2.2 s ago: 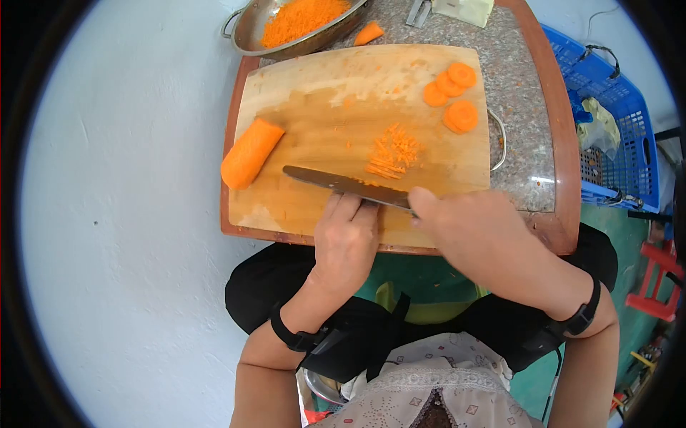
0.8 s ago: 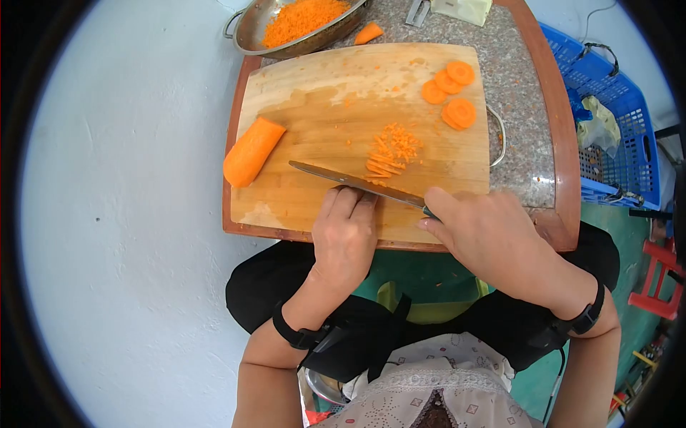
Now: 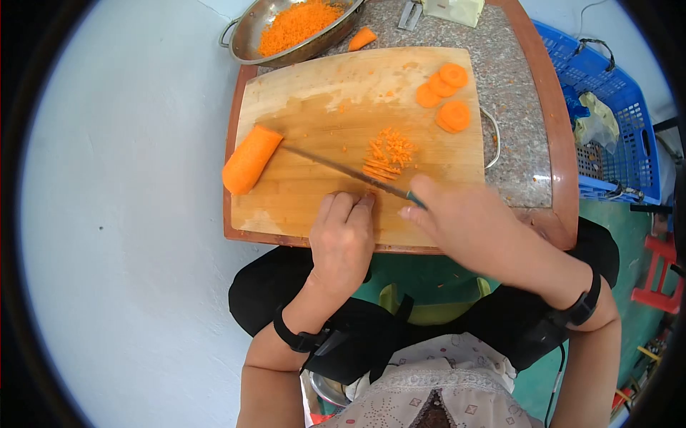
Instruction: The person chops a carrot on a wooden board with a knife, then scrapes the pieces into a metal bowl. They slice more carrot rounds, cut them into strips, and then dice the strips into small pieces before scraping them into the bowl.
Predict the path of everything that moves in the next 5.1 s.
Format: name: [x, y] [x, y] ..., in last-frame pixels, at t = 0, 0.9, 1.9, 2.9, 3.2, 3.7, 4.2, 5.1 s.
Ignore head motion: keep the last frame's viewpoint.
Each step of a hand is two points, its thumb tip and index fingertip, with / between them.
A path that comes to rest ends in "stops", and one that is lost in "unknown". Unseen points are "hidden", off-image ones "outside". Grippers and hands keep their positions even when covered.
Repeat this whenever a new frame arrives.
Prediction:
black kitchen knife: [367, 180] [415, 134] [437, 135] [401, 169] [395, 150] [394, 165] [385, 150] [383, 158]
left hand: [363, 212]/[368, 196] [303, 135]/[366, 133] [375, 174]/[375, 153] [381, 173]/[377, 164] [381, 173]/[378, 164] [377, 168]/[372, 165] [378, 173]/[377, 168] [376, 174]/[373, 171]
right hand: [414, 212]/[430, 205] [456, 136]/[450, 170] [463, 150]/[469, 174] [446, 215]/[461, 206] [436, 194]/[453, 187] [440, 209]/[458, 203] [429, 191]/[448, 187] [432, 205]/[453, 201]

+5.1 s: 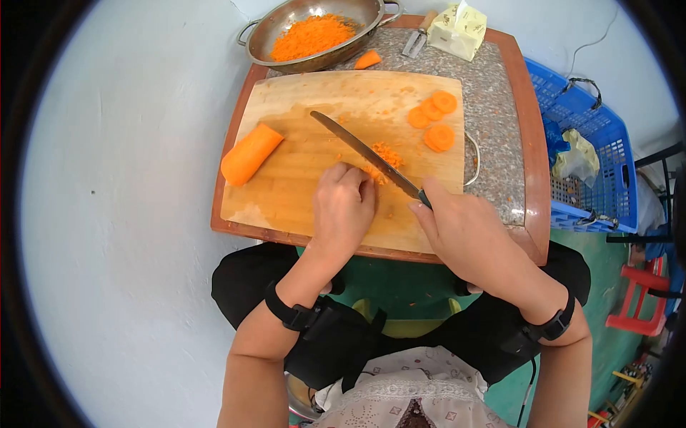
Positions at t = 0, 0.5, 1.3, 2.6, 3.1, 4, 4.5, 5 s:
black kitchen knife: [377, 163] [373, 161] [371, 175] [371, 178] [375, 157] [373, 167] [367, 181] [375, 176]
right hand: [416, 208]/[434, 206] [406, 200]/[424, 196] [408, 216]/[423, 212] [410, 220]/[427, 217] [407, 198]/[426, 195] [406, 205]/[423, 199] [406, 220]/[422, 214] [415, 218]/[431, 211]

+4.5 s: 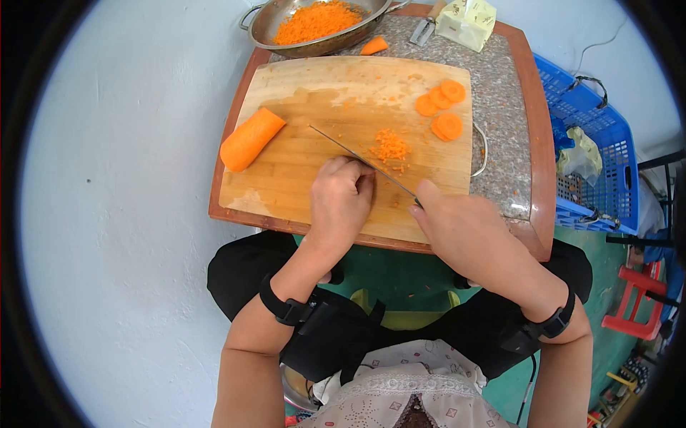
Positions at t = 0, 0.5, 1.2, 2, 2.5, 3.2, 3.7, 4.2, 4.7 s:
black kitchen knife: [373, 168] [382, 163] [374, 151] [364, 172] [375, 173] [373, 170] [374, 157] [355, 171] [374, 172]
left hand: [365, 173]/[364, 170] [364, 173]/[364, 170] [366, 177]/[366, 172] [365, 184]/[366, 177] [362, 189]/[362, 177] [365, 182]/[361, 179] [363, 187]/[362, 182] [363, 185]/[362, 181] [347, 181]/[338, 176]
right hand: [413, 210]/[429, 204] [423, 208]/[440, 201] [406, 194]/[423, 192] [406, 218]/[423, 215] [417, 216]/[436, 213] [410, 212]/[431, 210] [405, 196]/[423, 191] [395, 209]/[413, 204] [410, 211]/[430, 210]

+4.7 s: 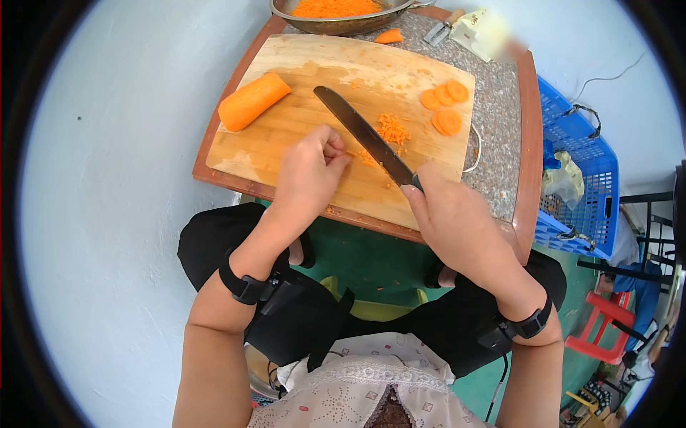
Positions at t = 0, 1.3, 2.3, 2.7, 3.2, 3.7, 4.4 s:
black kitchen knife: [377, 148] [372, 139] [355, 155] [441, 113] [547, 104] [570, 112] [408, 125]
bunch of chopped carrot strips: [390, 134] [391, 133] [402, 126] stops
stack of carrot rounds: [457, 91] [457, 91] [457, 91] [457, 91] [457, 91] [452, 84] [357, 158]
left hand: [345, 156]/[337, 149] [349, 165]/[349, 160] [298, 136]/[295, 136] [362, 150]/[365, 132] [443, 88]/[433, 71] [447, 85]/[438, 74] [352, 157]/[351, 141]
right hand: [407, 190]/[426, 193] [399, 183]/[416, 186] [392, 196]/[408, 195] [459, 137]/[461, 147] [570, 130]/[555, 136] [581, 134]/[568, 142] [442, 185]/[450, 157]

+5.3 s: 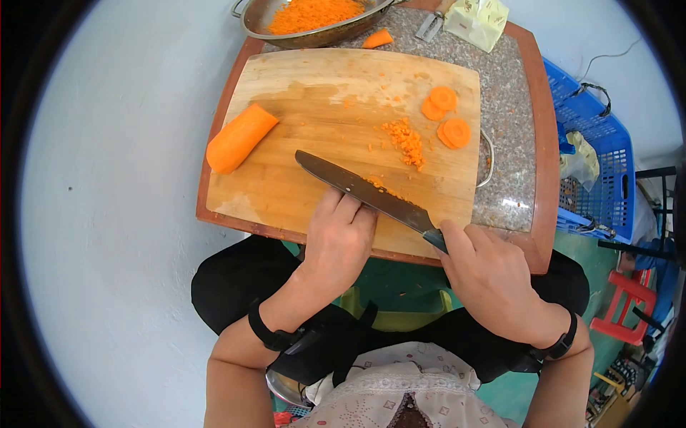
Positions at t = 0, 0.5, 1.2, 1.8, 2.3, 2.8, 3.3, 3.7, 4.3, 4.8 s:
black kitchen knife: [386, 203] [399, 174] [407, 185] [402, 200] [387, 191] [396, 199] [387, 191] [401, 193] [395, 200] [380, 194]
stack of carrot rounds: [375, 196] [385, 199] [390, 186] [391, 178] stops
left hand: [366, 218]/[373, 201] [366, 219]/[368, 199] [381, 218]/[390, 190] [380, 234]/[389, 207] [381, 229]/[391, 201] [377, 230]/[387, 206] [379, 224]/[388, 199] [375, 222]/[383, 196] [372, 227]/[382, 205] [374, 228]/[382, 202]
right hand: [457, 256]/[452, 236] [456, 233]/[472, 224] [467, 231]/[477, 222] [483, 244]/[470, 218] [465, 232]/[462, 218] [476, 237]/[472, 220] [467, 225]/[468, 214] [476, 227]/[472, 212] [474, 237]/[468, 220] [463, 228]/[459, 213]

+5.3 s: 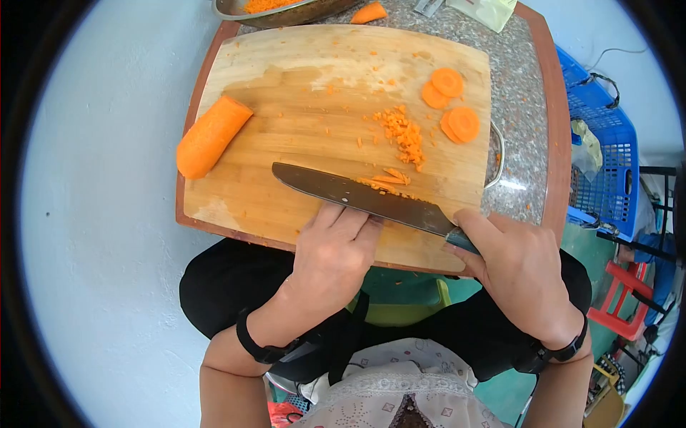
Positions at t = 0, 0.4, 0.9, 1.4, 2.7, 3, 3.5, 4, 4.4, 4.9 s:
black kitchen knife: [381, 203] [346, 193] [380, 208] [381, 205] [366, 213] [367, 207] [365, 219] [360, 218] [375, 219] [363, 211]
left hand: [362, 238]/[374, 207] [363, 239]/[376, 210] [364, 241]/[375, 213] [362, 234]/[372, 212] [360, 248]/[372, 219] [360, 250]/[371, 221] [361, 255]/[369, 229] [365, 253]/[372, 224] [365, 255]/[370, 230] [366, 253]/[370, 219]
right hand: [469, 247]/[474, 229] [434, 236]/[440, 220] [474, 248]/[474, 239] [468, 244]/[474, 235] [460, 247]/[460, 238] [458, 246]/[461, 239] [459, 248]/[460, 246] [454, 250]/[461, 244] [471, 251]/[473, 244] [443, 246]/[463, 235]

